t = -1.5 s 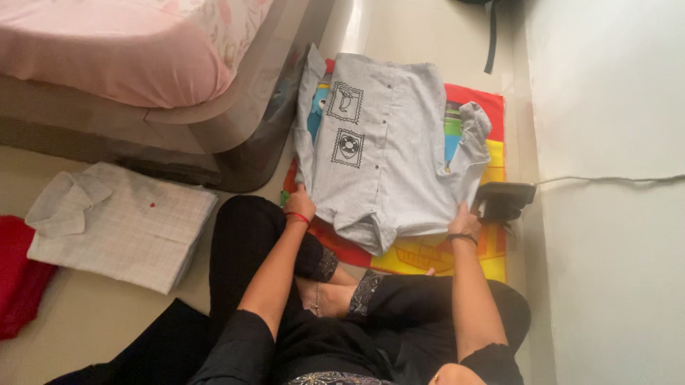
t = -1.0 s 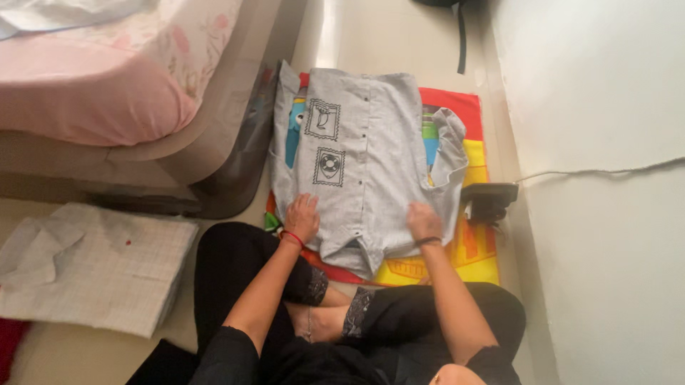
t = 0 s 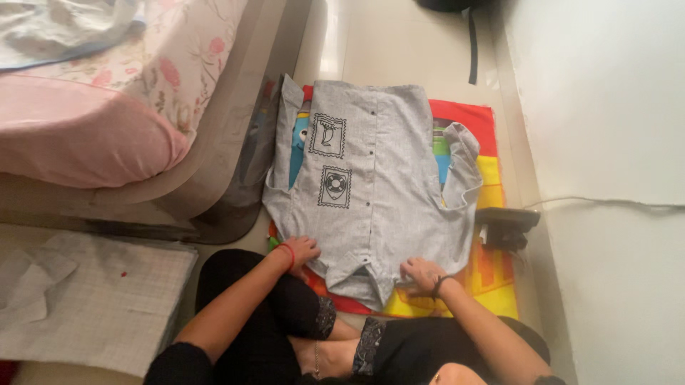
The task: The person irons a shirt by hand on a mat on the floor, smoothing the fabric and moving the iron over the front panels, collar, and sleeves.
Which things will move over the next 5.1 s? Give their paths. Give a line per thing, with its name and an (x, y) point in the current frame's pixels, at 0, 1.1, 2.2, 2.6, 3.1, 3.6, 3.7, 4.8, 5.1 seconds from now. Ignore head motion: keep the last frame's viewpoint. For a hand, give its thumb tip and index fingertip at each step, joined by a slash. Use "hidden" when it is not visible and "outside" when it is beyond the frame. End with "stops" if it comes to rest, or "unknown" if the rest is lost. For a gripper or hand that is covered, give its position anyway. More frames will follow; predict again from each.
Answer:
left hand: (309, 276)/(318, 253) (305, 265)/(312, 260) (324, 129)/(311, 123) (327, 99)/(324, 102) (322, 92)/(325, 92) (323, 87)/(328, 90) (333, 112)/(335, 116) (369, 107)/(364, 103) (374, 106)/(364, 98)
right hand: (408, 292)/(405, 275) (412, 269)/(409, 266) (444, 121)/(445, 133) (417, 107)/(432, 105) (418, 101)/(428, 94) (434, 100)/(436, 93) (444, 96)/(440, 98) (378, 112)/(376, 105) (377, 112)/(378, 101)

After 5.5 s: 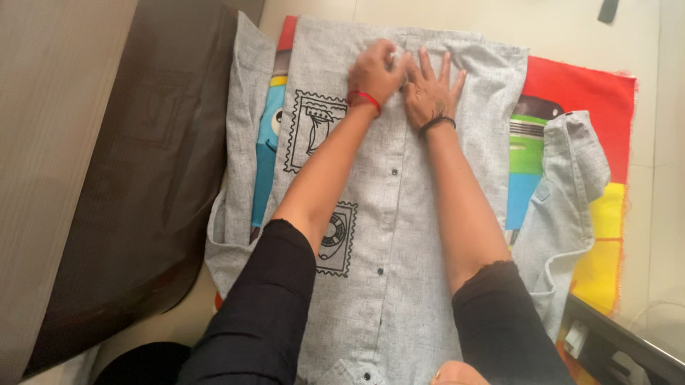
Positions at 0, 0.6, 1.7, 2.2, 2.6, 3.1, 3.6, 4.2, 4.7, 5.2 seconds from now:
gray button-up shirt with stamp prints: (389, 216) (386, 217) (390, 201) (395, 208) (390, 208) (390, 220) (391, 224) (390, 214) (387, 222) (390, 238)
black corded iron: (615, 344) (615, 344) (615, 344) (615, 344) (615, 344) (615, 344) (615, 344) (615, 344) (627, 347) (649, 329)
left hand: (400, 54)/(390, 51) (399, 47)/(394, 36) (423, 143)/(417, 104) (426, 165)/(421, 123) (420, 360)/(427, 315) (414, 363)/(423, 324) (417, 375)/(422, 333) (449, 352)/(448, 346) (444, 373)/(451, 355) (383, 327)/(382, 312)
right hand: (408, 83)/(409, 57) (408, 83)/(411, 55) (457, 76)/(466, 50) (454, 162)/(478, 135) (461, 274)/(482, 248) (496, 270)/(502, 260) (499, 275)/(496, 268) (471, 348)/(480, 332) (533, 317)/(557, 315) (601, 302)/(650, 317)

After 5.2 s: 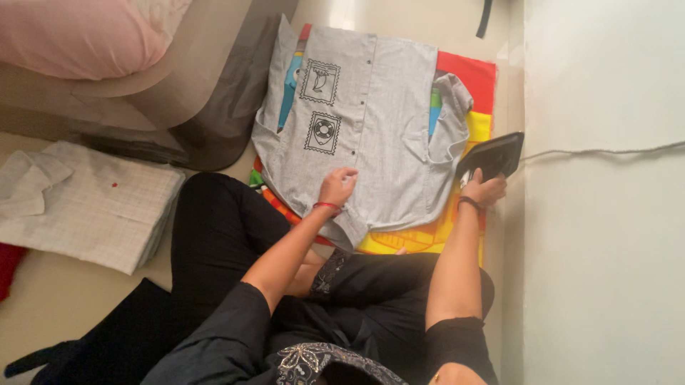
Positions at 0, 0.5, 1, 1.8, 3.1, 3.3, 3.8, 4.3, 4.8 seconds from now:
black corded iron: (490, 160) (461, 174) (403, 190) (403, 180) (396, 135) (398, 129) (403, 156) (397, 158) (397, 158)
left hand: (356, 179)/(355, 174) (335, 183)/(332, 171) (334, 181)/(331, 170) (364, 222)/(362, 219) (354, 246)/(348, 233) (350, 243)/(355, 230) (343, 237)/(347, 233) (341, 232)/(345, 228) (337, 220)/(339, 218)
right hand: (478, 171)/(502, 175) (470, 159)/(476, 162) (405, 176)/(419, 176) (405, 164)/(410, 166) (403, 141)/(408, 138) (405, 149)/(414, 142) (403, 174)/(419, 166) (363, 224)/(371, 219) (382, 212)/(381, 209)

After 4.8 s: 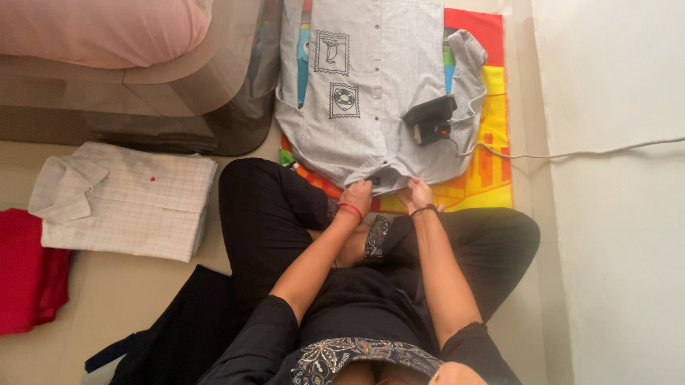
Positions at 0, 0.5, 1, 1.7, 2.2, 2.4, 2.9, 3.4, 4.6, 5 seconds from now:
left hand: (367, 192)/(368, 190) (365, 193)/(367, 186) (368, 193)/(367, 185) (370, 194)/(368, 188) (364, 189)/(360, 176) (357, 181)/(361, 175) (348, 180)/(353, 173) (343, 191)/(349, 180) (308, 170)/(308, 164) (323, 152)/(328, 138)
right hand: (409, 179)/(407, 176) (410, 170)/(401, 168) (396, 175)/(405, 175) (404, 175)/(405, 173) (400, 172)/(401, 170) (395, 171)/(394, 171) (386, 197)/(393, 182) (394, 198)/(388, 183) (382, 175)/(381, 164) (434, 150)/(447, 141)

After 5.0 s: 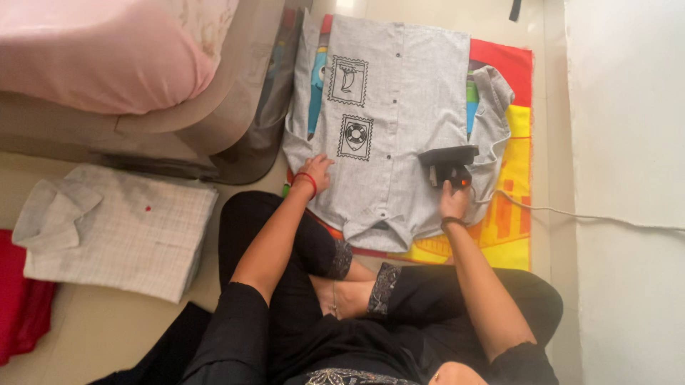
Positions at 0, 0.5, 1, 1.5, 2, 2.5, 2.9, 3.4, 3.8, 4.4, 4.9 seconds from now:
black corded iron: (448, 166) (438, 151) (413, 172) (415, 169) (425, 195) (438, 170) (441, 166) (444, 173) (447, 186) (443, 195) (435, 186)
left hand: (327, 176)/(333, 161) (316, 173)/(316, 156) (350, 192)/(351, 159) (351, 192)/(353, 164) (358, 192)/(359, 183) (406, 249)/(395, 236) (407, 249)/(396, 225) (399, 244)/(400, 217) stops
right hand: (445, 183)/(459, 174) (445, 159)/(446, 159) (417, 169)/(417, 178) (418, 147)/(421, 154) (419, 168)/(420, 173) (429, 145)/(433, 151) (429, 141)/(432, 148) (428, 148)/(429, 155) (430, 157)/(431, 163) (432, 163)/(433, 170) (430, 154)/(433, 161)

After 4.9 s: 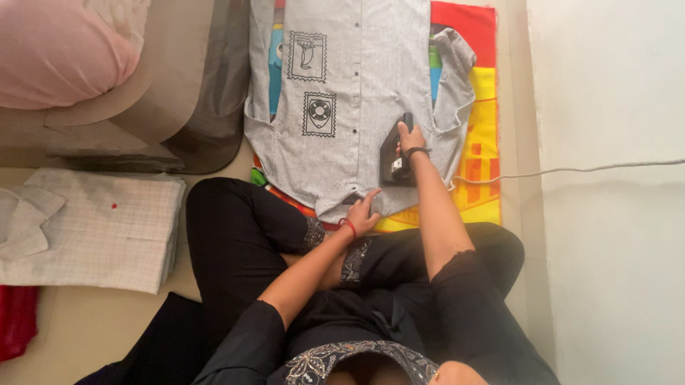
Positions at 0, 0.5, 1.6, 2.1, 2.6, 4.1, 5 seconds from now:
black corded iron: (399, 152) (404, 171) (391, 167) (388, 147) (385, 156) (409, 157) (415, 132)
left hand: (377, 215)/(378, 189) (380, 212)/(374, 199) (353, 196)/(357, 193) (352, 204)/(360, 195) (331, 142)/(322, 124) (362, 158)/(358, 139) (363, 162)/(367, 153)
right hand: (400, 124)/(404, 131) (400, 143)/(403, 154) (395, 136)/(394, 149) (393, 113)/(392, 126) (389, 126)/(388, 138) (411, 129)/(414, 142) (413, 95)/(416, 114)

